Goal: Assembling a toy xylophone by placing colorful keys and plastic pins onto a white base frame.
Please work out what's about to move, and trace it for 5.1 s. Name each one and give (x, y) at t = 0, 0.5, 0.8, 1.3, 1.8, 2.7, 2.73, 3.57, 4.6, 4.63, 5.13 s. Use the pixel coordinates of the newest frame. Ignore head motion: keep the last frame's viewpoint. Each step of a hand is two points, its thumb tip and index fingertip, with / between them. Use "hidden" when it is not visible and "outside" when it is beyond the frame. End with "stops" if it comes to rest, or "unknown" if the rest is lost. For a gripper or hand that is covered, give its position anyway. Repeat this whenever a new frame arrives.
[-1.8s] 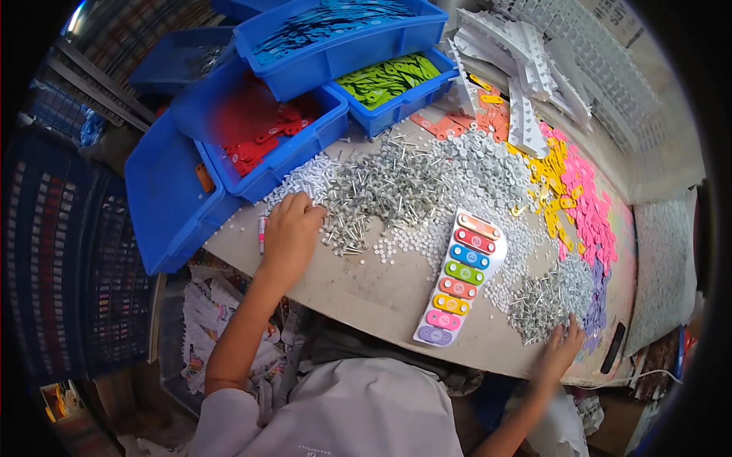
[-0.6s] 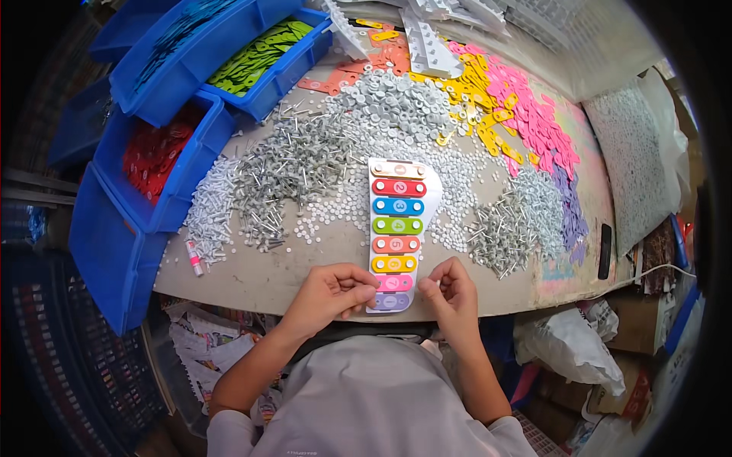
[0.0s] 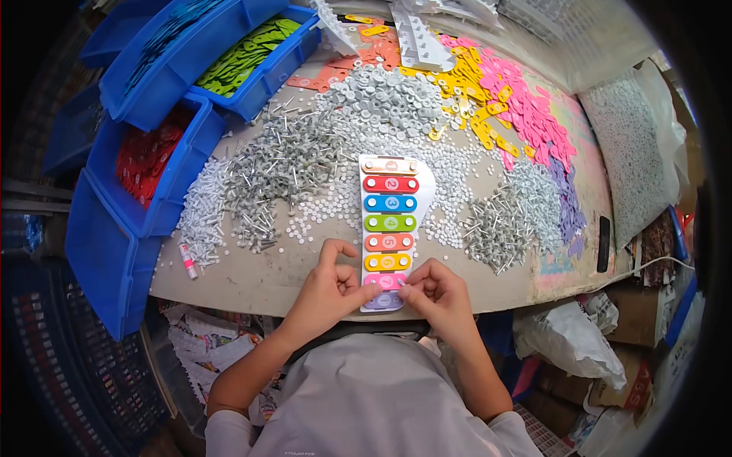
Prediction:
toy xylophone with colorful keys: (390, 233) (382, 234) (383, 232) (397, 230) (397, 230) (392, 232) (391, 232) (402, 226) (251, 380) (250, 383) (258, 413)
left hand: (374, 285)/(365, 261) (374, 283)/(368, 256) (373, 280)/(369, 251) (285, 270)/(286, 266) (221, 250)/(216, 243) (367, 313)/(370, 304) (367, 312)/(371, 303) (394, 291)/(379, 257) (239, 380)/(241, 370) (238, 383)/(240, 373) (251, 419)/(255, 416)
right hand: (403, 287)/(409, 282) (387, 281)/(389, 282) (395, 279)/(395, 281) (540, 246)/(543, 245) (525, 251)/(526, 247) (403, 307)/(407, 304) (402, 307)/(406, 304) (408, 286)/(406, 276) (340, 271)/(341, 269) (341, 270)/(341, 269) (331, 267)/(331, 266)

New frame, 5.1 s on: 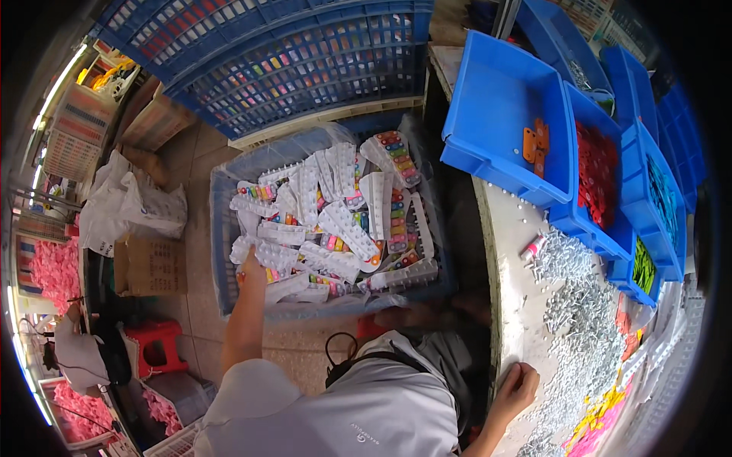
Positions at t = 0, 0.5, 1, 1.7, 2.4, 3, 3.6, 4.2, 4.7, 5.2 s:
toy xylophone with colorful keys: (263, 252) (241, 253) (268, 238) hidden hidden hidden hidden hidden hidden hidden
white xylophone base frame: (631, 363) (631, 363) (631, 363) (631, 363) (630, 350) (632, 379) (540, 426) (546, 395) (546, 401) (553, 406)
left hand: (252, 244)/(254, 246) (235, 245)/(228, 254) (336, 239)/(338, 236) (521, 382)/(525, 382) (525, 350)/(526, 350) (542, 365)/(552, 364) (521, 409)/(538, 389) (517, 394)/(546, 384) (513, 399)/(540, 397) (568, 307)/(572, 306)
right hand: (519, 368)/(519, 367) (519, 366)/(518, 367) (520, 370)/(519, 372) (609, 395)/(615, 398) (620, 357)/(630, 360) (629, 392)/(632, 380) (552, 454)/(552, 430) (538, 403)/(557, 407) (528, 450)/(538, 453) (534, 450)/(537, 451)

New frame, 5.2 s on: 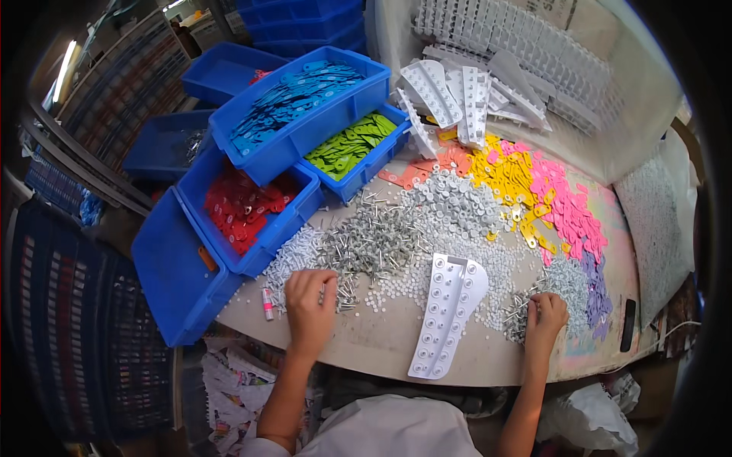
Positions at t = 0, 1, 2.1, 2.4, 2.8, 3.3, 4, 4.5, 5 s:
left hand: (332, 282)/(332, 277) (349, 291)/(344, 290) (452, 276)/(448, 268) (437, 288)/(433, 278) (359, 290)/(358, 284) (386, 328)/(392, 322) (273, 247)/(271, 239) (373, 289)/(363, 286) (389, 307)/(391, 299)
right hand: (534, 304)/(536, 300) (467, 275)/(470, 269) (511, 306)/(519, 304) (514, 305)/(520, 303) (498, 297)/(499, 297) (468, 307)/(462, 297) (477, 310)/(479, 302) (464, 308)/(469, 301) (451, 301)/(452, 292)

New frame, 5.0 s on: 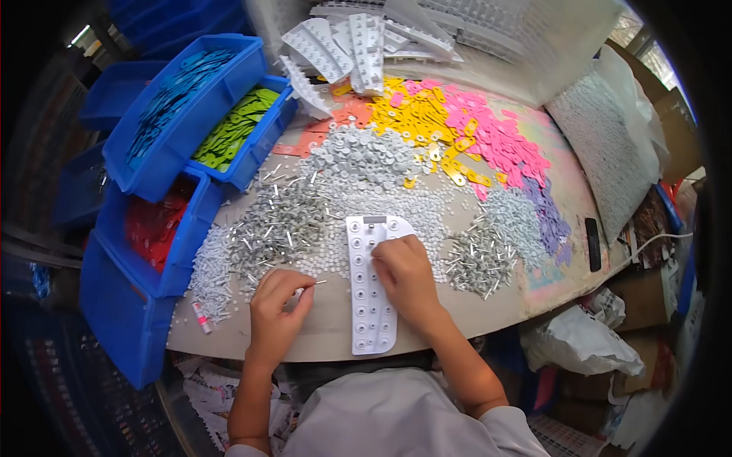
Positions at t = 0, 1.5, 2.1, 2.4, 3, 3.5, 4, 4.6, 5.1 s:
left hand: (310, 291)/(309, 282) (276, 286)/(267, 290) (361, 312)/(358, 303) (374, 310)/(366, 307) unknown
right hand: (379, 264)/(377, 255) (469, 250)/(467, 246) (386, 294)/(387, 285) (383, 296)/(381, 290) (464, 264)/(467, 254) (479, 263)/(480, 254) (479, 265)/(480, 255) (470, 278)/(466, 271) (386, 328)/(375, 314)

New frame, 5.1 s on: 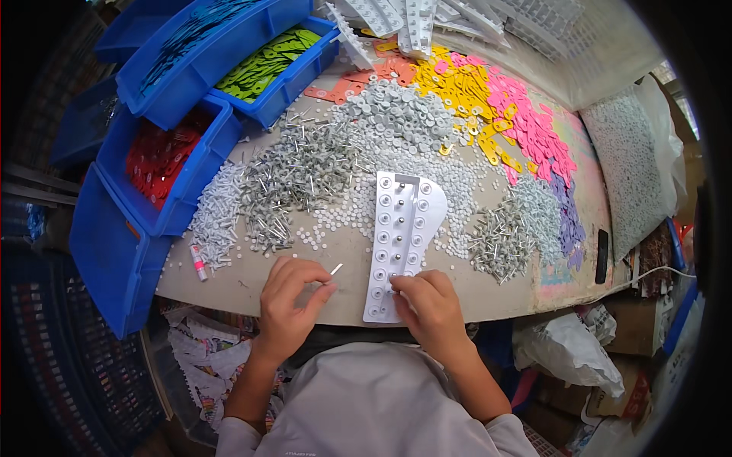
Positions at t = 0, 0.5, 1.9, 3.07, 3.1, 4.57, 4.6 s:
left hand: (329, 285)/(324, 274) (376, 304)/(376, 296) (393, 143)/(393, 139) (384, 188)/(383, 184) (384, 188)/(383, 184) (398, 149)/(393, 142) (396, 148)/(391, 141)
right hand: (402, 298)/(396, 280) (417, 296)/(406, 271) (433, 156)/(434, 153) (423, 193)/(425, 187) (423, 193)/(426, 187) (417, 158)/(421, 153) (418, 158)/(421, 153)

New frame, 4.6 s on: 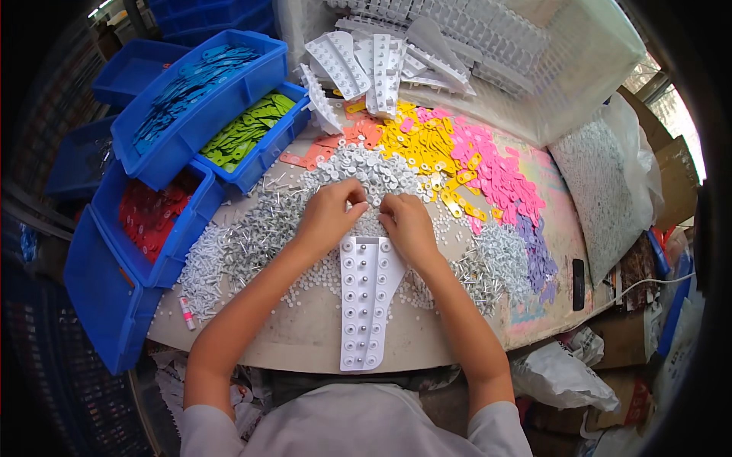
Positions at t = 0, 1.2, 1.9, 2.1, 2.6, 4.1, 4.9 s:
left hand: (363, 210)/(359, 203) (351, 264)/(350, 259) (380, 214)/(379, 211) (382, 213)/(381, 210) (363, 229)/(361, 220) (350, 214)/(356, 205) (365, 238)/(365, 230)
right hand: (384, 217)/(387, 211) (392, 265)/(389, 258) (393, 255)/(391, 249) (404, 219)/(404, 215) (404, 228)/(408, 222) (409, 208)/(410, 204) (387, 300)/(386, 293)

